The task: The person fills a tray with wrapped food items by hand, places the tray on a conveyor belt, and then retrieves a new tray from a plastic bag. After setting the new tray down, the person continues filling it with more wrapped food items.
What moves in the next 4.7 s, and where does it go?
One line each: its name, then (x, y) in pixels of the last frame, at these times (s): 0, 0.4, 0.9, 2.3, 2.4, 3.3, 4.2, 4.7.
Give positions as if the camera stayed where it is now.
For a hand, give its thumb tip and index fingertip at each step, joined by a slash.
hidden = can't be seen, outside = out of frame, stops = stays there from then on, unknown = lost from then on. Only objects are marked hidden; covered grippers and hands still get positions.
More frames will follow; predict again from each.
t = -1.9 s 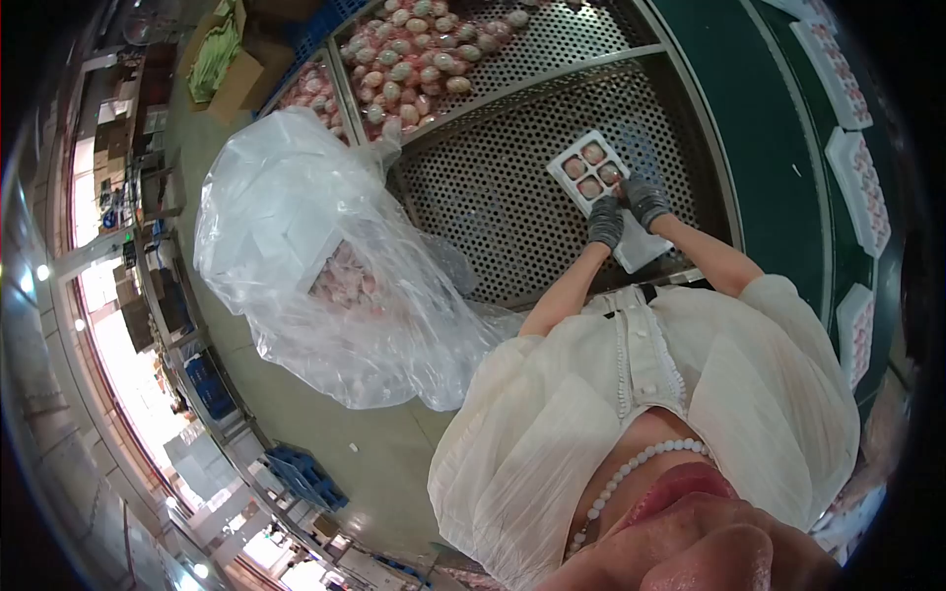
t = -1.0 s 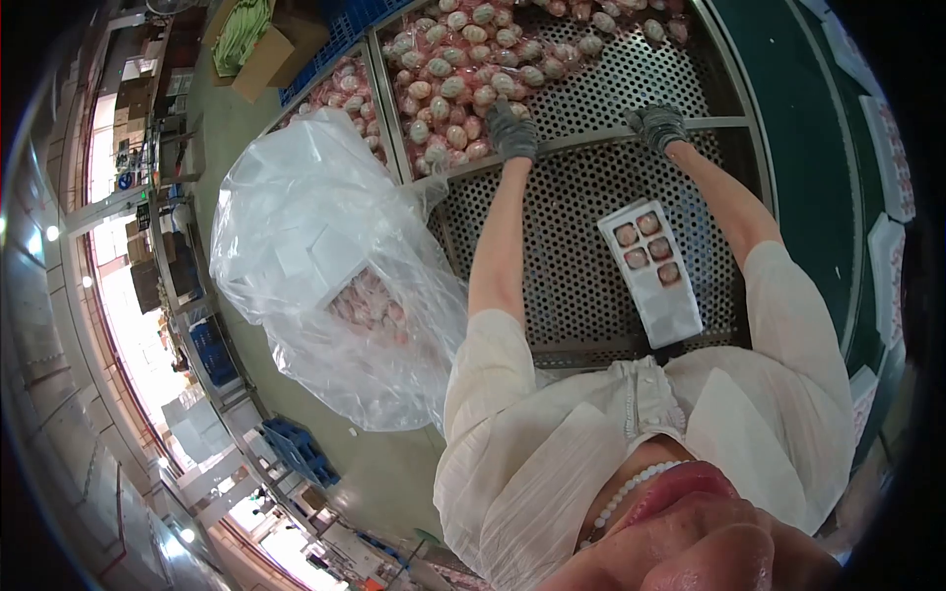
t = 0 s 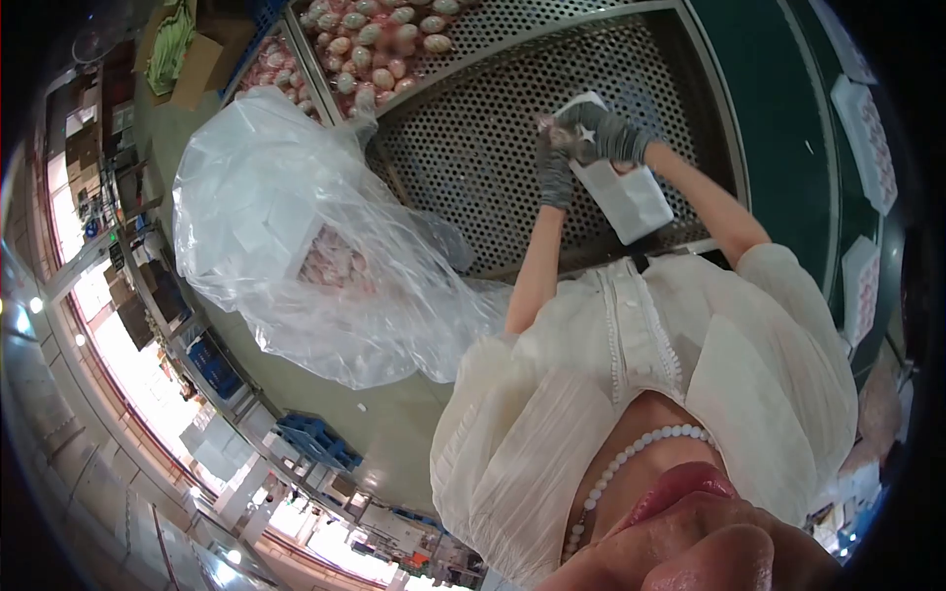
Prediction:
plastic-wrapped egg: (548, 126) (616, 200) (598, 177) stops
plastic-wrapped egg: hidden hidden hidden hidden hidden (394, 80) (644, 214) (643, 188)
left hand: (553, 135)/(554, 130) (598, 194)/(593, 183) (593, 194)/(590, 184) (445, 87)/(432, 77) (413, 68)/(389, 58) (401, 76)/(384, 69) (626, 202)/(628, 198) (631, 200)/(628, 187)
right hand: (577, 148)/(563, 122) (615, 216)/(613, 193) (597, 187)/(601, 174) (556, 83)/(554, 74) (531, 29)/(532, 20) (525, 17)/(539, 15) (636, 226)/(641, 203) (643, 197)/(649, 181)

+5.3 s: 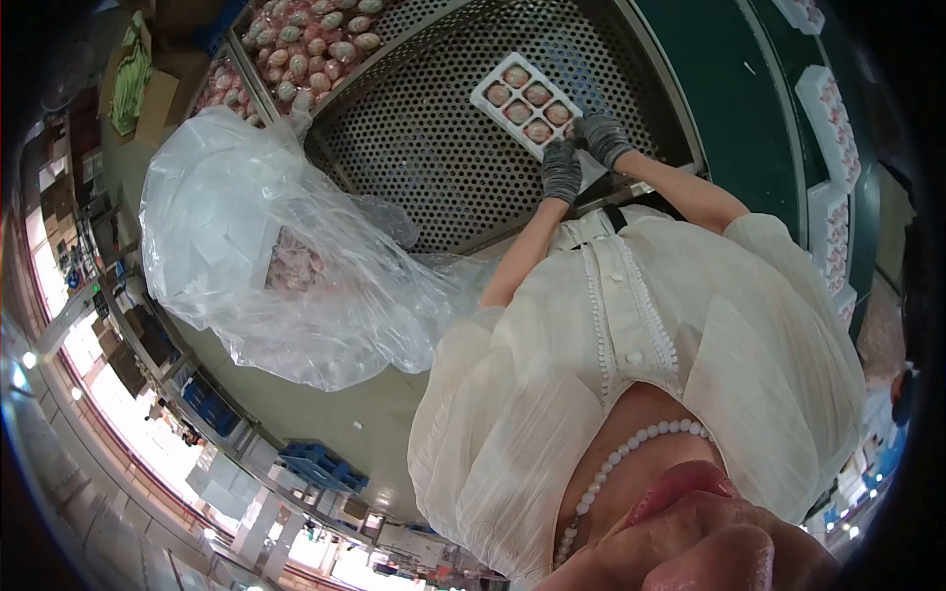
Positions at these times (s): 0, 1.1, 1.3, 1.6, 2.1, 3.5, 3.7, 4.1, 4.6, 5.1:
plastic-wrapped egg: hidden hidden (342, 49) (342, 44) (540, 128) (553, 153) stops
left hand: (571, 155)/(571, 141) (350, 47)/(319, 51) (363, 50)/(335, 47) (339, 46)/(335, 45) (547, 144)/(526, 122) (554, 169)/(551, 152) (549, 161)/(549, 146) (552, 167)/(547, 155) (442, 80)/(445, 78) (372, 29)/(357, 12)
right hand: (580, 136)/(581, 127) (475, 8)/outside (474, 4)/outside (469, 6)/outside (532, 136)/(533, 119) (556, 153)/(559, 145) (557, 152)/(560, 145) (553, 154)/(553, 152) (508, 59)/(507, 48) (461, 12)/outside

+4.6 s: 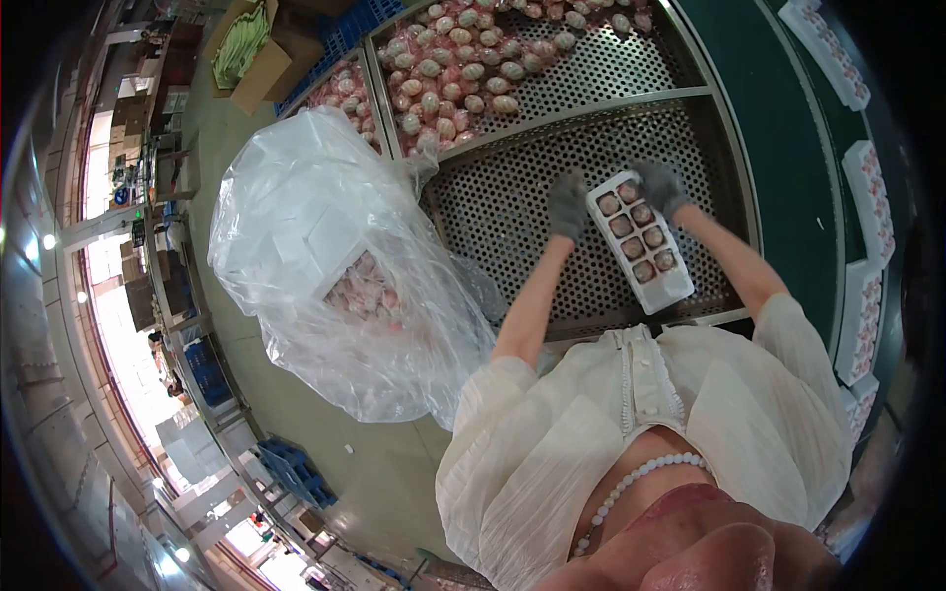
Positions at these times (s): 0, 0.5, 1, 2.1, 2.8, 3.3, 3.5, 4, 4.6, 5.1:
plastic-wrapped egg: hidden (495, 85) (550, 108) (678, 285) stops
plastic-wrapped egg: hidden hidden hidden (510, 115) (510, 115) (510, 115) (510, 115) (510, 115) (513, 97) (624, 231)
left hand: (578, 184)/(579, 181) (513, 97)/(502, 74) (527, 118)/(527, 116) (663, 304)/(666, 286) (667, 300)/(667, 290) (668, 296)/(665, 294) (652, 262)/(650, 258) (504, 110)/(482, 101) (518, 94)/(511, 96) (617, 229)/(621, 221)
right hand: (634, 179)/(634, 167) (604, 117)/(599, 93) (594, 114)/(593, 94) (683, 294)/(687, 282) (679, 288)/(676, 281) (672, 278)/(669, 272) (673, 286)/(672, 283) (676, 282)/(679, 279) (673, 281)/(672, 283) (663, 258)/(665, 249)

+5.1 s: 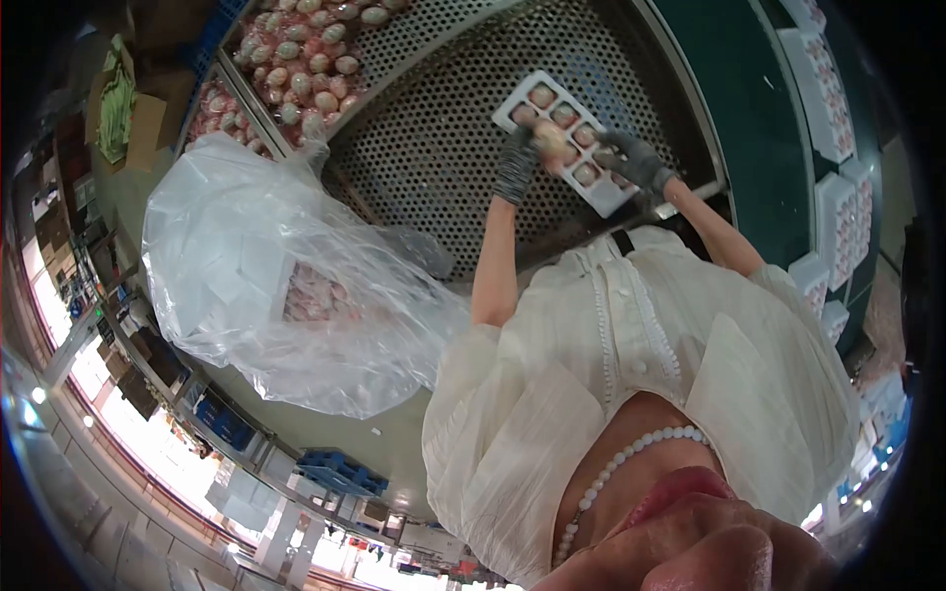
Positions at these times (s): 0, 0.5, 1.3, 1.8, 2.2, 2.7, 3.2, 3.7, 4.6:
white foam egg tray: (569, 143) (569, 143) (569, 143) (569, 143) (569, 143) (569, 143) (573, 145) (563, 141) (597, 140)
plastic-wrapped egg: (548, 140) (608, 199) (609, 200) (608, 204) (614, 208) (620, 204) (626, 201) stops
left hand: (540, 142)/(541, 131) (604, 212)/(600, 199) (587, 202)/(584, 196) (590, 203)/(588, 196) (601, 221)/(599, 210) (608, 222)/(607, 209) (596, 198)/(594, 190) (584, 180)/(596, 183) (633, 195)/(637, 173)
right hand: (600, 159)/(600, 147) (612, 203)/(615, 183) (608, 212)/(613, 190) (607, 204)/(612, 195) (609, 206)/(611, 198) unknown

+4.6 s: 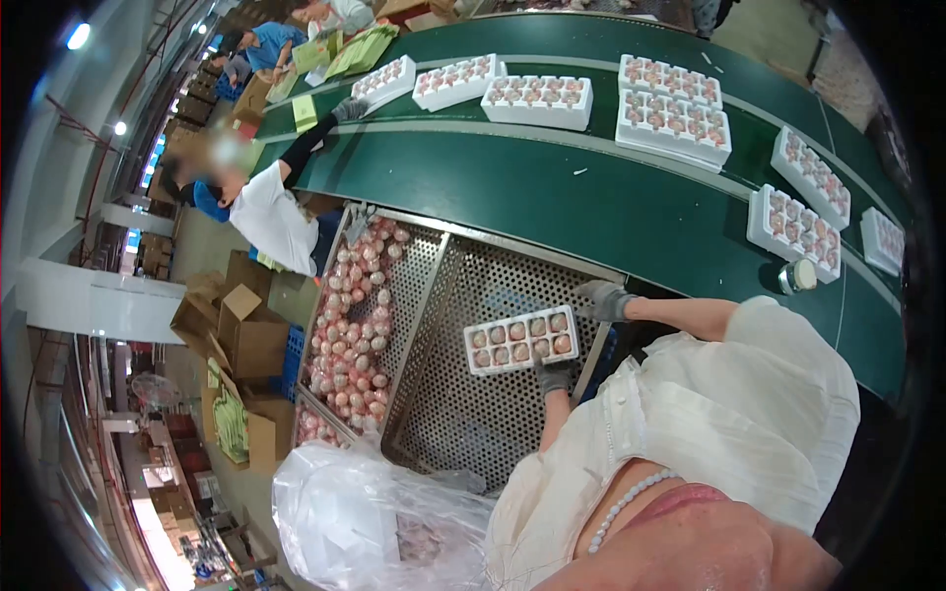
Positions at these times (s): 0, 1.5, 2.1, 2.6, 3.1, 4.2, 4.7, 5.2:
white foam egg tray: (520, 340) (516, 330) (556, 225) (536, 212) (422, 164) stops
right hand: (582, 313)/(581, 293) (565, 314)/(566, 299) (612, 243)/(624, 242) (574, 210)/(575, 214) (459, 206)/(455, 211) (772, 240)/(766, 246) (847, 248)/(854, 255) (828, 254)/(835, 261)

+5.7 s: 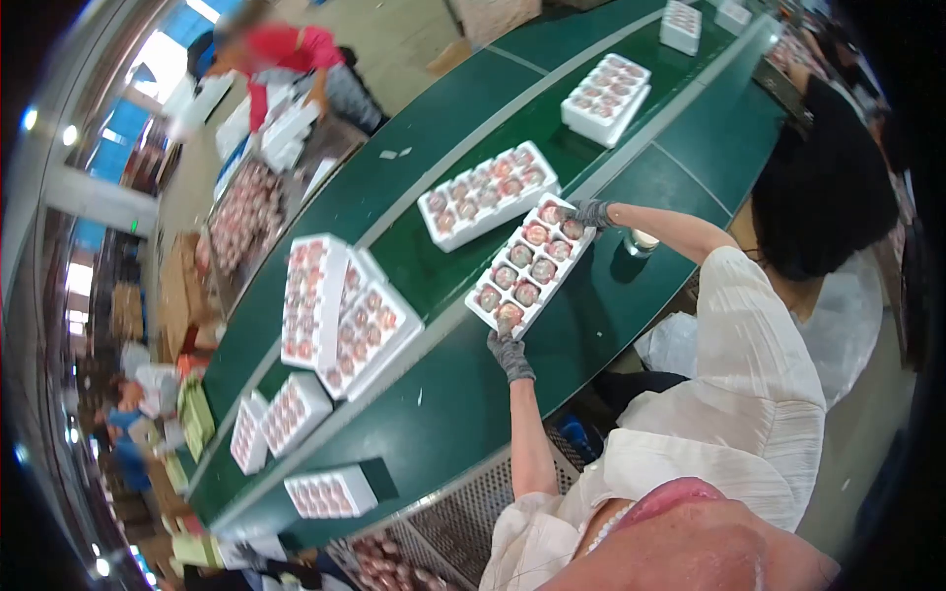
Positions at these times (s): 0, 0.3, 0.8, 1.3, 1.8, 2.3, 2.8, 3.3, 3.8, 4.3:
white foam egg tray: (531, 266) (449, 362) (413, 397) (399, 457) (375, 480) (350, 489) stops
left hand: (502, 322)/(496, 327) (442, 425)/(444, 424) (437, 490)/(443, 486) (474, 513)/(478, 503) (587, 552)/(583, 544) (615, 565)/(612, 561) outside outside outside outside
right hand: (558, 221)/(562, 214) (465, 311)/(467, 299) (411, 365)/(418, 351) (402, 447)/(412, 439) (390, 496)/(393, 492) (355, 507)/(368, 498) (506, 501)/(507, 492) (560, 506)/(551, 503) (539, 564)/(531, 559) outside

